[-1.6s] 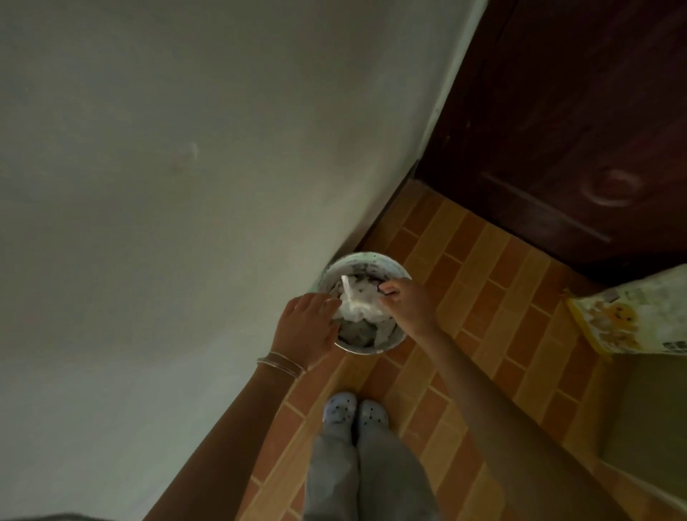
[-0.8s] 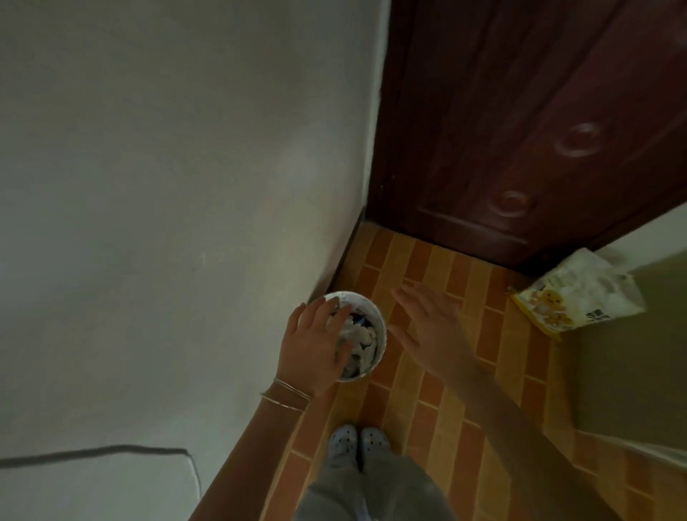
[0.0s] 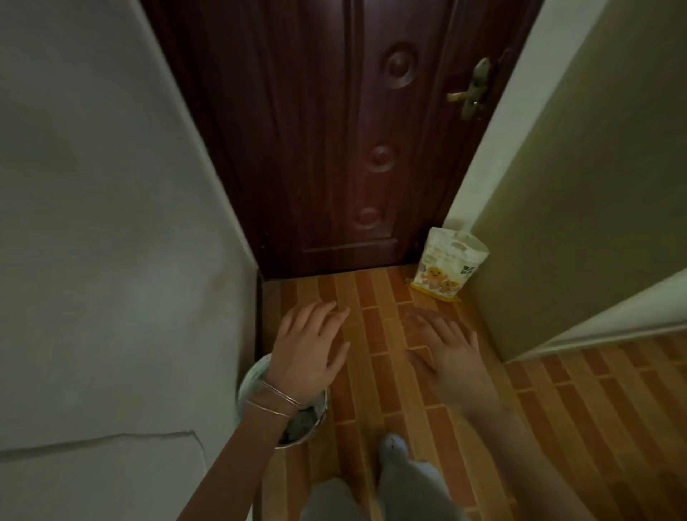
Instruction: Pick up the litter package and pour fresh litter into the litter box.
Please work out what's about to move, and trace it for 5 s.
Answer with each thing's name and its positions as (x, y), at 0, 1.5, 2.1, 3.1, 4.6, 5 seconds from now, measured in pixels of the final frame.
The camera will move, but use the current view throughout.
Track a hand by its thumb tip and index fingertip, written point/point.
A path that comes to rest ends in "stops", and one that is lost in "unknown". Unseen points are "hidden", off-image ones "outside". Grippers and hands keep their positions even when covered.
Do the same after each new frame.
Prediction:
white and yellow cat litter package: (448, 264) (448, 264) (448, 264) (451, 264) (479, 248) (502, 267)
left hand: (347, 340)/(344, 311) (490, 204)/(487, 194) (479, 167)/(479, 163) (465, 217)/(462, 212) (498, 167)/(507, 156) (530, 172)/(538, 162)
right hand: (406, 348)/(408, 318) (537, 216)/(538, 200) (521, 182)/(528, 164) (481, 228)/(491, 214) (555, 177)/(558, 187) (581, 201)/(587, 203)

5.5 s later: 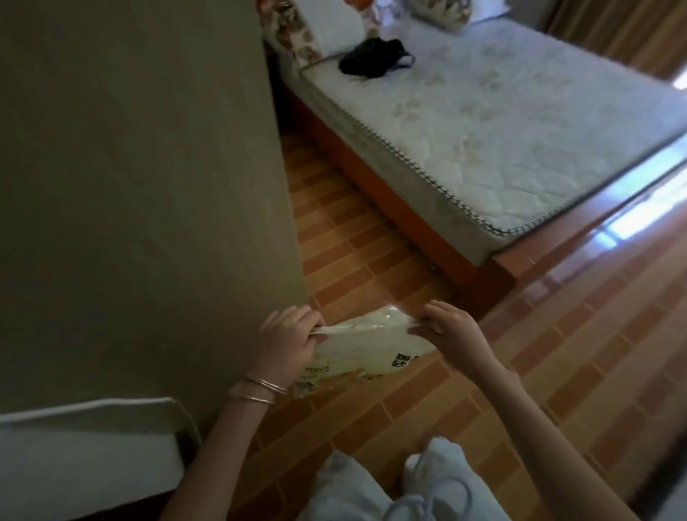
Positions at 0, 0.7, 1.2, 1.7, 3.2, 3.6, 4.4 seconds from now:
white and yellow cat litter package: (363, 349) (570, 358) (631, 336) (669, 287) outside outside outside
left hand: (323, 340)/(318, 335) (621, 306)/(619, 296) outside outside outside outside outside
right hand: (409, 330)/(417, 325) outside outside outside outside outside outside

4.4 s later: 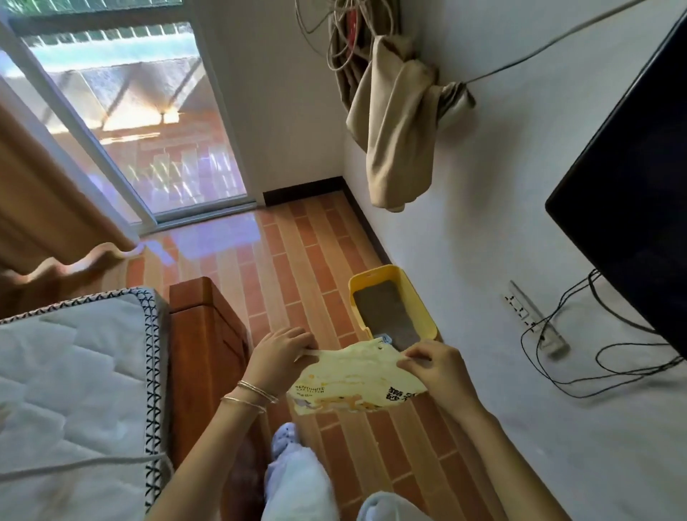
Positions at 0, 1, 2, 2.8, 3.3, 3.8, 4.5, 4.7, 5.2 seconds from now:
white and yellow cat litter package: (354, 378) (315, 265) (328, 284) (346, 293) (347, 305) (357, 313) (364, 314) (358, 310) (346, 303)
left hand: (315, 362)/(310, 357) (298, 245)/(297, 244) (321, 270)/(322, 269) (342, 279)/(348, 261) (330, 300)/(333, 286) (317, 322)/(323, 312) (320, 303)/(317, 302) (319, 301)/(317, 303) (323, 296)/(322, 292)
right hand: (397, 362)/(400, 360) (338, 274)/(341, 274) (340, 294)/(341, 295) (358, 314)/(375, 318) (335, 328)/(352, 330) (329, 341)/(353, 338) (325, 340)/(343, 340) (315, 336)/(342, 338) (329, 329)/(332, 335)

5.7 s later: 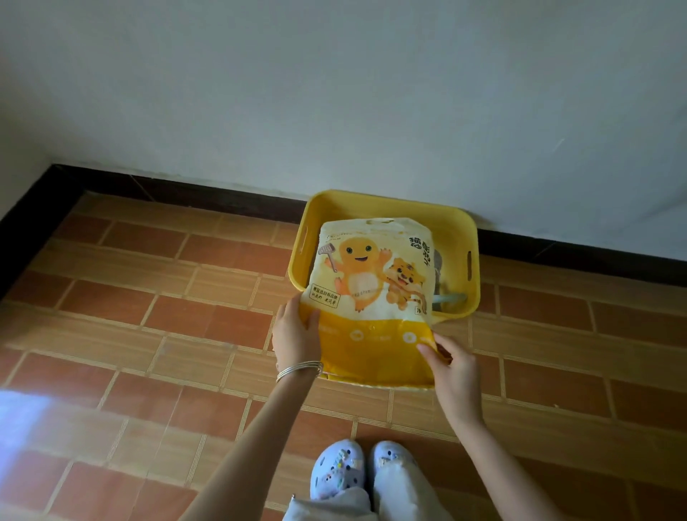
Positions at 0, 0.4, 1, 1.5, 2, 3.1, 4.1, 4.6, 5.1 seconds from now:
white and yellow cat litter package: (372, 301) (389, 293) (348, 292) (390, 315) (355, 314) (358, 327) (366, 314) (362, 330) (382, 309)
left hand: (314, 309)/(301, 294) (327, 285)/(318, 270) (286, 291)/(280, 282) (332, 321)/(329, 308) (314, 346)/(299, 341) (324, 329)/(318, 325) (345, 303)/(312, 257) (328, 286)/(310, 270) (314, 269)/(314, 261)
right hand: (418, 346)/(422, 332) (436, 327)/(443, 315) (399, 311)/(405, 298) (441, 360)/(445, 346) (393, 388)/(403, 364) (407, 270)/(428, 239) (418, 303)/(417, 301) (424, 313)/(432, 305) (461, 306)/(463, 279)

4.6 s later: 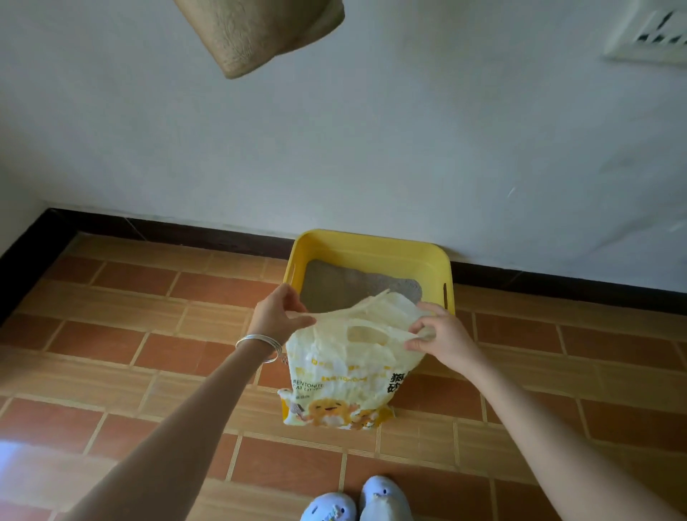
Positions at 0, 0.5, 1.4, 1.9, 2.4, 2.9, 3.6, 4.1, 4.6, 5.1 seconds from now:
white and yellow cat litter package: (347, 363) (361, 345) hidden hidden hidden hidden hidden hidden hidden hidden
left hand: (315, 324)/(298, 309) (302, 312)/(302, 306) unknown
right hand: (401, 345)/(408, 337) (428, 340)/(430, 317) unknown

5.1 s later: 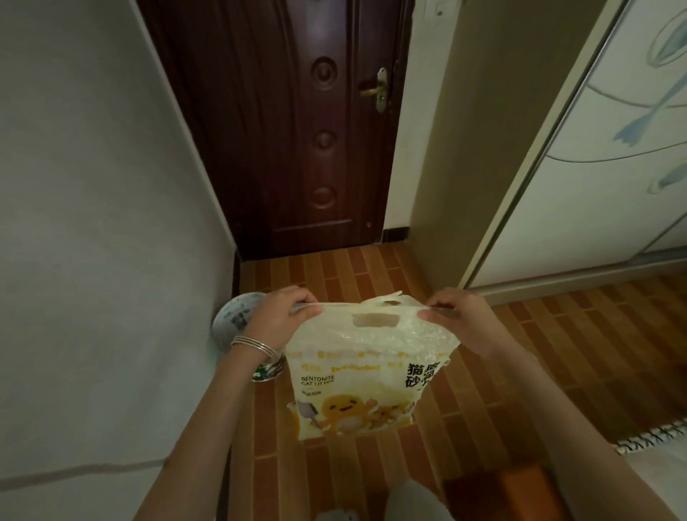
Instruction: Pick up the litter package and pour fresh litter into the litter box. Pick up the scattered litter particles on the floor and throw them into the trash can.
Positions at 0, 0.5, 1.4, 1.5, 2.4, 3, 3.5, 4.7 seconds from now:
white and yellow cat litter package: (365, 367) (366, 267) (372, 164) (369, 160) (395, 157) (398, 192) (397, 215) (406, 132)
left hand: (319, 306)/(318, 311) (335, 228)/(333, 230) (355, 136)/(352, 141) (355, 135)/(353, 137) (384, 139)/(383, 141) (388, 178)/(387, 180) (389, 201)/(388, 202) (409, 119)/(412, 118)
right hand: (419, 313)/(425, 315) (408, 229)/(412, 231) (405, 145)/(408, 148) (404, 142)/(408, 144) (423, 151)/(425, 154) (417, 190)/(418, 192) (412, 215)/(413, 217) (426, 126)/(433, 122)

